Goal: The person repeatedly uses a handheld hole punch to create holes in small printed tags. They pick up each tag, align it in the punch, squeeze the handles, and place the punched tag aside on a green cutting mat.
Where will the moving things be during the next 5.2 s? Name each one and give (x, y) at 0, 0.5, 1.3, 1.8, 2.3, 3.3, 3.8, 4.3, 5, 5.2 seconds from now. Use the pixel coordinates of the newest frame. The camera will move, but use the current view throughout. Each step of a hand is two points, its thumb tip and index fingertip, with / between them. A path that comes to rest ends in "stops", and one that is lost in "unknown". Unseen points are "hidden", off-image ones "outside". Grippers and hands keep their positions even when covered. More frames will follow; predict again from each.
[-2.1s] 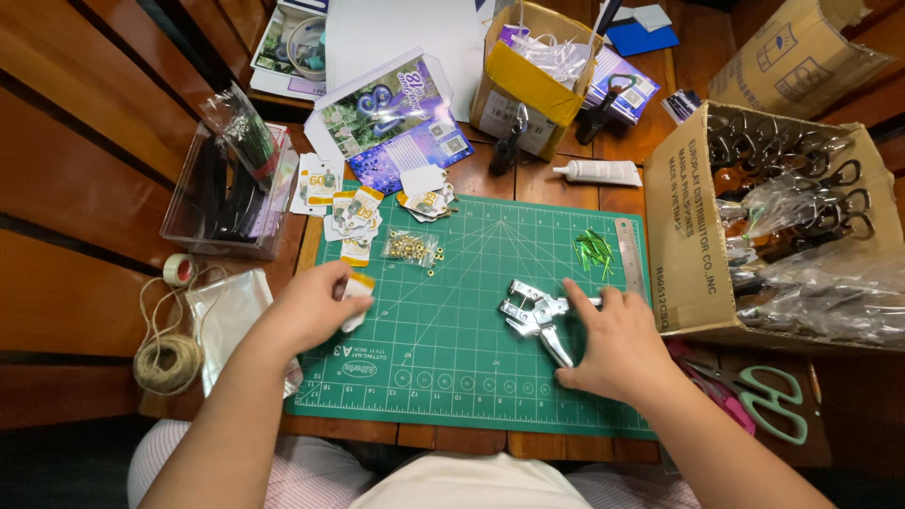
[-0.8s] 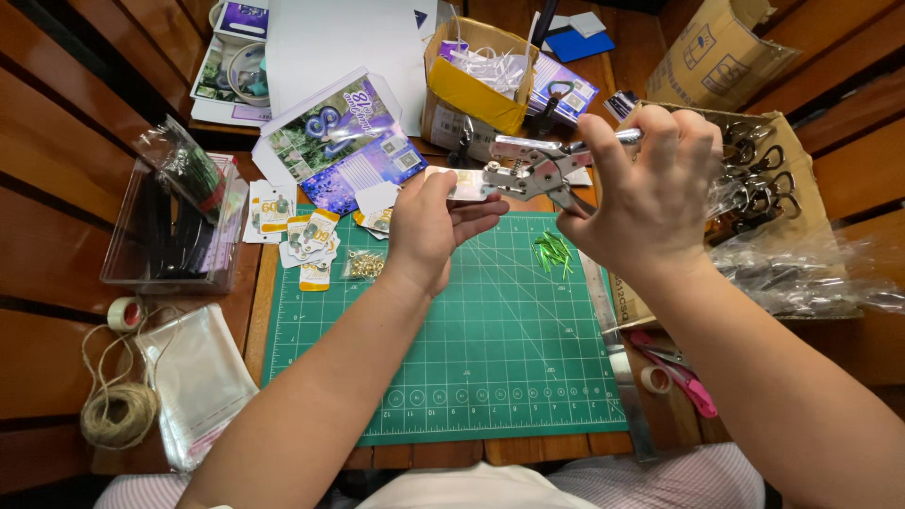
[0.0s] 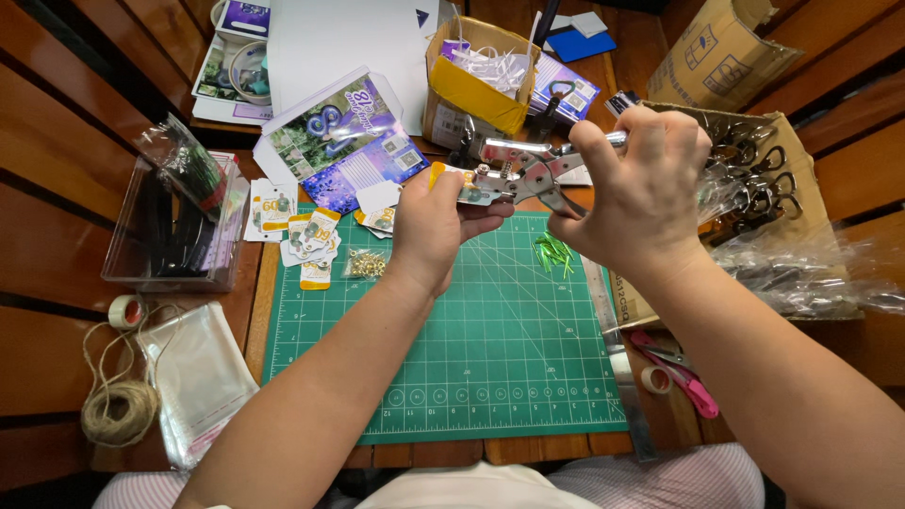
chrome hole punch pliers: (539, 173) (538, 176) (534, 174) (532, 182) (529, 193) (518, 211) (511, 261) (483, 313) (536, 309) (536, 309)
white and yellow printed tag: (457, 181) (456, 183) (451, 181) (451, 184) (448, 190) (442, 207) (390, 218) (315, 258) (372, 290) (366, 288)
left hand: (459, 182)/(485, 175) (459, 185)/(482, 177) (458, 184)/(481, 176) (457, 186)/(482, 180) (459, 191)/(470, 187) (458, 210)/(467, 205) (391, 211)/(392, 209) (311, 252)/(305, 249) (373, 295)/(365, 266) (366, 290)/(358, 275)
right hand: (560, 211)/(582, 135) (562, 212)/(581, 145) (565, 206)/(582, 144) (569, 212)/(593, 161) (575, 199)/(588, 180) (552, 223)/(553, 190) (505, 296)/(530, 246) (478, 342)/(496, 294) (406, 269)/(401, 268) (409, 268)/(406, 267)

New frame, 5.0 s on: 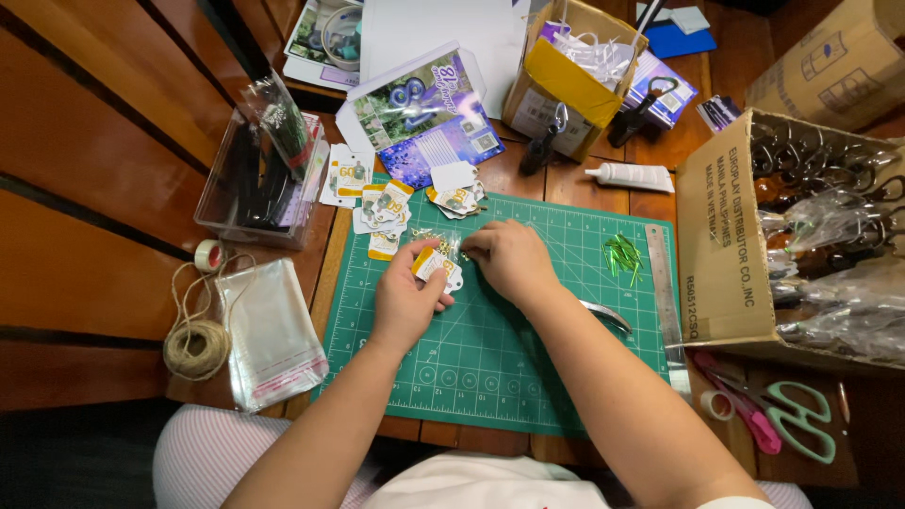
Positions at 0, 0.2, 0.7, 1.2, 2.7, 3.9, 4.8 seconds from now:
chrome hole punch pliers: (602, 312) (602, 312) (602, 312) (602, 312) (547, 306) (612, 266) (609, 267)
white and yellow printed tag: (438, 269) (433, 265) (479, 247) (523, 249) (499, 255) (548, 220) (551, 221)
small gold eyelet: hidden (468, 254) (526, 254) (535, 243) (515, 253) hidden hidden
left hand: (439, 273)/(435, 244) (434, 268)/(426, 251) (487, 247)/(479, 237) (531, 250)/(533, 242) (500, 243)/(498, 251) (551, 213)/(546, 221) (557, 212)/(551, 219)
right hand: (471, 253)/(466, 250) (474, 251)/(472, 250) (527, 256)/(535, 245) (541, 252)/(550, 244) (557, 371)/(577, 287) (688, 305)/(593, 285) (688, 300)/(595, 287)

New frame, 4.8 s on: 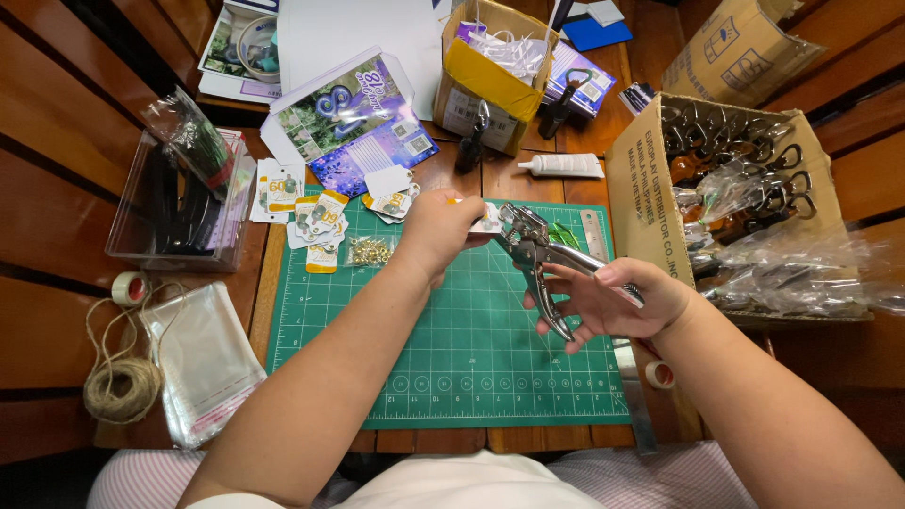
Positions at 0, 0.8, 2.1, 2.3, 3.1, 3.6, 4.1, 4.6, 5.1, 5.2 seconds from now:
chrome hole punch pliers: (537, 256) (518, 283) (493, 280) (490, 287) (490, 279) (492, 292) (498, 290) stops
white and yellow printed tag: (481, 216) (471, 225) (474, 229) (471, 231) (471, 227) (473, 234) (478, 231) (480, 210) (484, 217) (487, 219)
left hand: (485, 207)/(481, 215) (485, 215)/(470, 205) (503, 301)/(533, 297) (512, 320)/(532, 321) (527, 292)/(528, 319) (460, 206)/(483, 258) (479, 209)/(481, 216) (488, 214)/(488, 176) (480, 204)/(447, 162) (470, 215)/(483, 212)
right hand: (605, 280)/(526, 276) (585, 327)/(523, 319) (517, 362)/(452, 318) (515, 370)/(456, 342) (508, 373)/(461, 343) (514, 379)/(467, 349) (527, 370)/(468, 336) (539, 372)/(469, 337) (534, 369)/(476, 334) (534, 369)/(478, 336)

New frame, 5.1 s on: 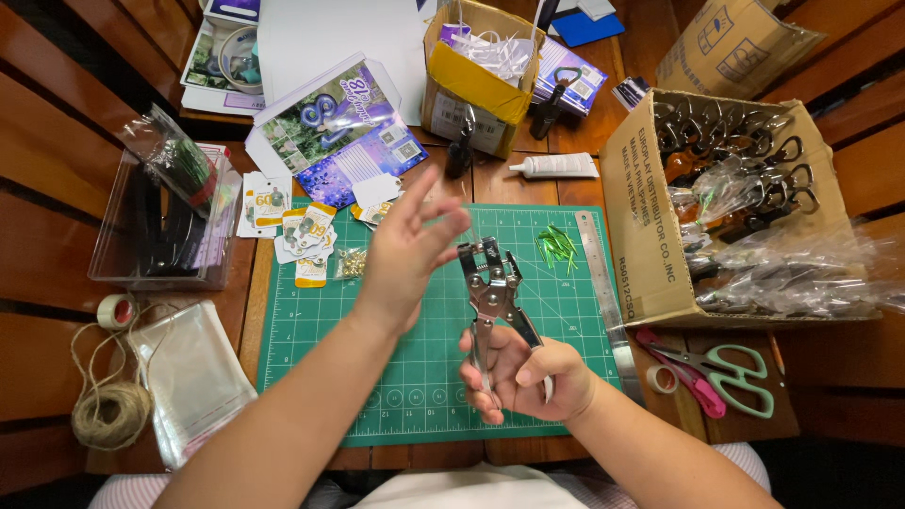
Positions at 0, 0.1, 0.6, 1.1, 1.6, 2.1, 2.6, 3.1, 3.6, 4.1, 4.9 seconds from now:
chrome hole punch pliers: (493, 300) (493, 302) (485, 304) (478, 292) (490, 298) (489, 308) (495, 313) (497, 320) (494, 324) (503, 311) (493, 326)
white and yellow printed tag: (471, 226) (474, 228) (467, 225) (460, 213) (466, 224) (461, 233) (452, 241) (451, 246) (450, 253) (467, 230) (449, 247)
left hand: (463, 216)/(431, 171) (454, 227)/(472, 221) (527, 326)/(520, 344) (525, 319)/(507, 335) (448, 232)/(457, 213) (473, 248)/(477, 219) (456, 260)/(472, 219) (458, 275)/(476, 225) (445, 275)/(478, 244) (448, 259)/(458, 253) (455, 258)/(449, 272)
right hand: (527, 382)/(467, 347) (527, 382)/(469, 349) (518, 384)/(459, 372) (477, 377)/(453, 372) (496, 371)/(469, 354) (522, 387)/(452, 335) (550, 352)/(457, 328) (556, 359)/(467, 340) (559, 362)/(466, 351) (532, 356)/(480, 320) (489, 381)/(487, 287)

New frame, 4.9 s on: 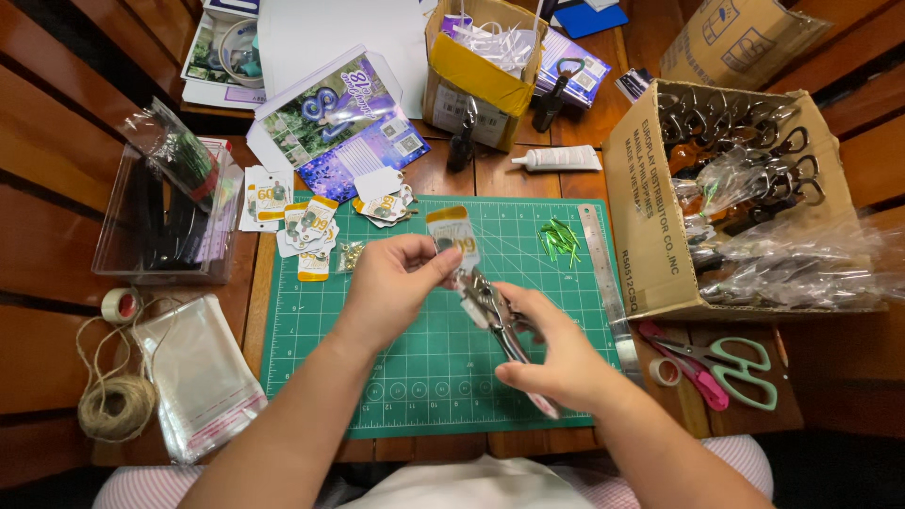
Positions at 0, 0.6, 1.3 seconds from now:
right hand: (494, 374)/(491, 280) (495, 378)/(490, 286) (483, 359)/(476, 300)

